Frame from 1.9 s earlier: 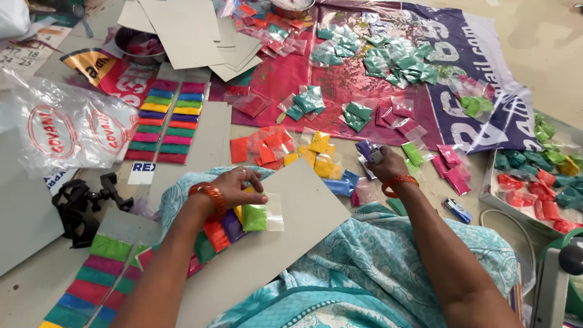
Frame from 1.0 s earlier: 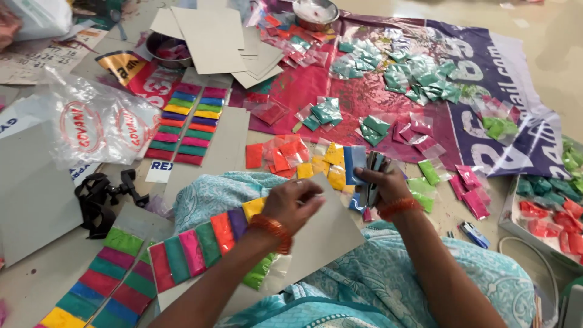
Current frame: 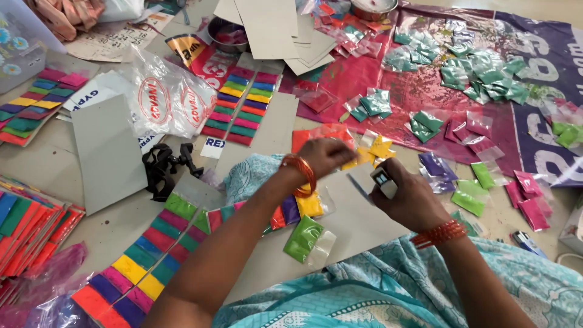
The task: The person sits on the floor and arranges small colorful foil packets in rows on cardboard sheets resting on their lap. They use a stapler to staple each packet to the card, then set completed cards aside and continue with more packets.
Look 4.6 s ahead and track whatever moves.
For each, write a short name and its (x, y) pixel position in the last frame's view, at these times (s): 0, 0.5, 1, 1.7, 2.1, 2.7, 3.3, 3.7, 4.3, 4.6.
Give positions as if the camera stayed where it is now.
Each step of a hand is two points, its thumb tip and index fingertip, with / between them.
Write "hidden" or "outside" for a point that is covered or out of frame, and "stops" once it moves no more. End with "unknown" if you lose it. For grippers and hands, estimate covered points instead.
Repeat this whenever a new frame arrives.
grey cardboard sheet with rows of packets: (314, 228) (296, 230) (302, 228) (312, 219) (313, 227) (305, 223) (306, 228) stops
grey metal stapler: (384, 181) (361, 192) (357, 187) (352, 177) (386, 153) (329, 231) (364, 186) (342, 156) (359, 154) (362, 153)
lime green packet: (304, 239) (304, 239) (304, 239) (304, 239) (304, 239) (305, 233) (333, 206) (331, 192) stops
blue packet: (361, 190) (327, 197) (327, 196) (341, 202) (331, 197) (324, 196) (327, 193) (325, 197) (325, 200) (326, 202)
left hand: (357, 165)/(354, 160) (333, 188)/(327, 185) (329, 191)/(316, 188) (341, 195)/(340, 184) (331, 191)/(325, 181) (327, 191)/(316, 187) (327, 190)/(328, 187) (338, 186)/(335, 181) (338, 192)/(334, 173) (339, 193)/(332, 180)
right hand: (372, 198)/(381, 174) (341, 198)/(352, 185) (340, 197)/(351, 185) (356, 201)/(353, 182) (356, 182)/(377, 153) (319, 244)/(328, 210) (357, 199)/(358, 180) (342, 172)/(341, 153) (355, 170)/(358, 147) (353, 171)/(362, 142)

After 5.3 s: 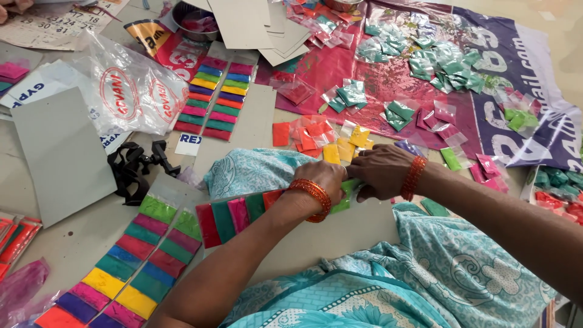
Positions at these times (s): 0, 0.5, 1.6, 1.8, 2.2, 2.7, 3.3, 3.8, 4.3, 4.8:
grey cardboard sheet with rows of packets: (296, 228) (290, 234) (314, 205) (311, 200) (297, 199) (315, 209) (295, 219) (293, 223) (291, 226) (302, 228)
grey metal stapler: (354, 173) (356, 186) (409, 196) (460, 149) (460, 145) (480, 118) (368, 159) (370, 160) (392, 155) (400, 178)
lime green packet: (346, 193) (348, 204) (303, 180) (299, 182) (279, 193) (303, 192) (313, 183) (313, 187) (317, 194) (338, 208)
blue packet: hidden hidden (296, 193) (291, 193) (278, 201) (292, 200) (298, 189) (300, 194) (304, 201) (312, 209)
dark magenta packet: (450, 134) (450, 134) (450, 134) (450, 134) (450, 134) (470, 121) (330, 182) (331, 181) (334, 185) (357, 193)
left hand: (342, 196)/(337, 183) (342, 204)/(339, 193) (301, 173)/(309, 167) (297, 176)/(305, 171) (279, 184)/(284, 177) (299, 183)/(305, 178) (310, 174)/(318, 169) (333, 174)/(321, 168) (336, 180)/(316, 175) (361, 191)/(356, 176)
right hand: (363, 204)/(346, 178) (366, 207)/(365, 192) (409, 209)/(416, 215) (443, 149)/(446, 154) (445, 147)/(462, 151) (467, 121)/(482, 119) (352, 171)/(359, 153) (353, 171)/(361, 155) (370, 168)/(396, 151) (376, 203)/(370, 181)

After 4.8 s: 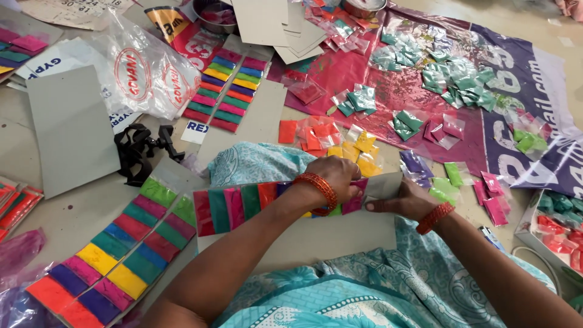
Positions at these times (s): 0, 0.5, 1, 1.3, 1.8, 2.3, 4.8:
grey cardboard sheet with rows of packets: (296, 226) (294, 228) (294, 228) (283, 231) (271, 238) (267, 238) (274, 205)
grey metal stapler: (397, 185) (373, 180) (368, 182) (360, 177) (366, 149) (341, 146) (345, 103)
lime green packet: (334, 210) (331, 216) (329, 216) (320, 201) (305, 203) (295, 203) (299, 163)
blue packet: (308, 208) (315, 217) (314, 218) (305, 203) (292, 206) (282, 207) (292, 166)
dark magenta packet: (353, 196) (350, 205) (347, 205) (342, 198) (322, 199) (311, 197) (306, 159)
left hand: (358, 194)/(354, 179) (353, 202)/(349, 192) (350, 202)/(344, 191) (188, 186)/(200, 194) (203, 267)/(209, 255) (192, 278)/(195, 262) (232, 247)/(225, 234)
right hand: (371, 208)/(368, 185) (375, 197)/(371, 179) (364, 199)/(369, 183) (358, 194)/(360, 178) (349, 155)/(360, 154) (334, 152)/(342, 146) (330, 109)/(334, 100)

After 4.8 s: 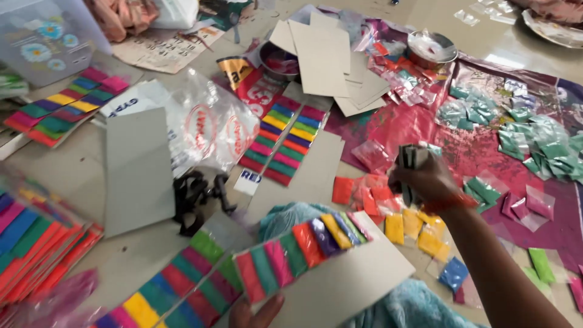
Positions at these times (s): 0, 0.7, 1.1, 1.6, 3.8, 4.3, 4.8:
grey cardboard sheet with rows of packets: (323, 273) (319, 264) (321, 266) (327, 272) hidden hidden (314, 262)
grey metal stapler: (410, 169) (330, 303) (329, 294) outside (441, 178) (440, 167) (423, 193)
red packet: (383, 166) (295, 318) (294, 315) (312, 317) hidden hidden (283, 305)
teal packet: hidden hidden hidden hidden hidden (421, 167) (384, 193)
left hand: (275, 319)/(269, 300) (292, 298)/(290, 298) (292, 304)/(290, 297) (308, 303)/(306, 292) unknown
right hand: (392, 173)/(397, 163) (315, 314)/(316, 298) (318, 315)/(322, 292) (348, 318)/outside (432, 178)/(449, 177) (425, 170)/(444, 168) (404, 203)/(414, 187)

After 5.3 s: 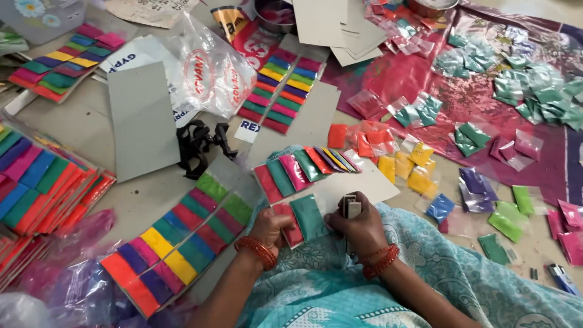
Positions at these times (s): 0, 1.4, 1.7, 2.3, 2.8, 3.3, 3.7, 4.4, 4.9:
grey cardboard sheet with rows of packets: (323, 190) (325, 200) (326, 199) (317, 206) (317, 195) (312, 202) (294, 203) (312, 201) (322, 196)
grey metal stapler: (350, 212) (342, 249) (340, 249) (325, 255) (377, 257) outside outside outside (350, 199)
lime green packet: (344, 160) (349, 168) (350, 165) (346, 168) (345, 161) (343, 171) (326, 170) (340, 168) (344, 170)
blue packet: (338, 160) (342, 168) (344, 165) (339, 167) (338, 160) (336, 170) (317, 169) (332, 167) (339, 169)
dark magenta packet: (352, 161) (357, 168) (357, 165) (352, 168) (352, 162) (352, 173) (336, 170) (349, 170) (352, 171)
red packet: (289, 228) (292, 240) (293, 238) (279, 226) (267, 216) (262, 225) (262, 224) (260, 223) (274, 221)
teal packet: (309, 217) (311, 228) (311, 226) (297, 223) (283, 207) (278, 218) (257, 217) (276, 216) (295, 225)
bright pink packet: hidden hidden hidden hidden hidden (568, 251) (568, 251) (561, 248) (314, 220)
left hand: (293, 221)/(290, 215) (307, 221)/(302, 213) (306, 220)/(297, 210) (308, 258)/(312, 222) (301, 245)/(312, 218) (294, 249)/(302, 231) (276, 238)/(282, 230) (294, 249)/(300, 232) (307, 248)/(301, 232)
right hand: (327, 217)/(340, 208) (333, 223)/(327, 225) (331, 222)/(325, 227) (319, 237)/(315, 229) (373, 245)/(355, 243) outside outside (573, 245)/outside (339, 217)/(344, 197)

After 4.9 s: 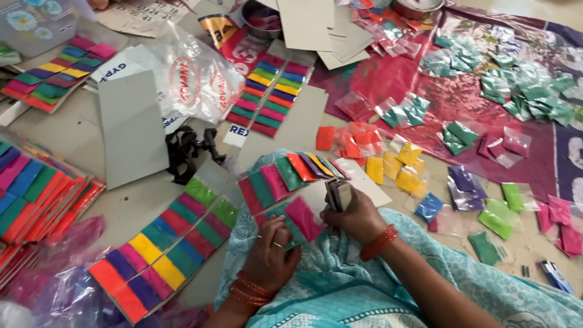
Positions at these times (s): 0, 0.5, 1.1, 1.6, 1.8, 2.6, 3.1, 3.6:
grey cardboard sheet with rows of packets: (310, 193) (308, 193) (308, 198) (314, 203) (310, 207) (308, 206) (309, 208) (301, 207)
grey metal stapler: (338, 196) (352, 211) (332, 239) (336, 251) (333, 256) (429, 247) (427, 221) (385, 197)
lime green packet: (330, 167) (326, 167) (327, 169) (337, 173) (335, 177) (332, 171) (334, 176) (327, 172)
blue packet: (324, 166) (320, 167) (322, 168) (331, 173) (330, 176) (327, 171) (328, 175) (322, 171)
dark magenta packet: (338, 168) (333, 168) (335, 170) (346, 174) (343, 179) (340, 172) (341, 176) (336, 173)
red packet: (262, 220) (261, 222) (260, 224) hidden hidden hidden (260, 239) (256, 237)
teal packet: (284, 223) (275, 218) (274, 217) (279, 222) (271, 225) stops
bright pink packet: (303, 219) (300, 219) (299, 220) (303, 225) (296, 227) (301, 230) (291, 220) (288, 219)
left hand: (297, 246)/(289, 230) (299, 247)/(301, 223) (300, 251)/(301, 226) (315, 258)/(308, 219) (320, 261)/(313, 219) (307, 257)/(312, 226) (303, 258)/(318, 230) (300, 263)/(313, 231)
right hand: (328, 214)/(333, 194) (341, 218)/(339, 202) (321, 218)/(317, 221) (325, 226)/(322, 228) (323, 231)/(319, 228) (438, 250)/(402, 238) (414, 206)/(405, 212) (371, 197)/(376, 206)

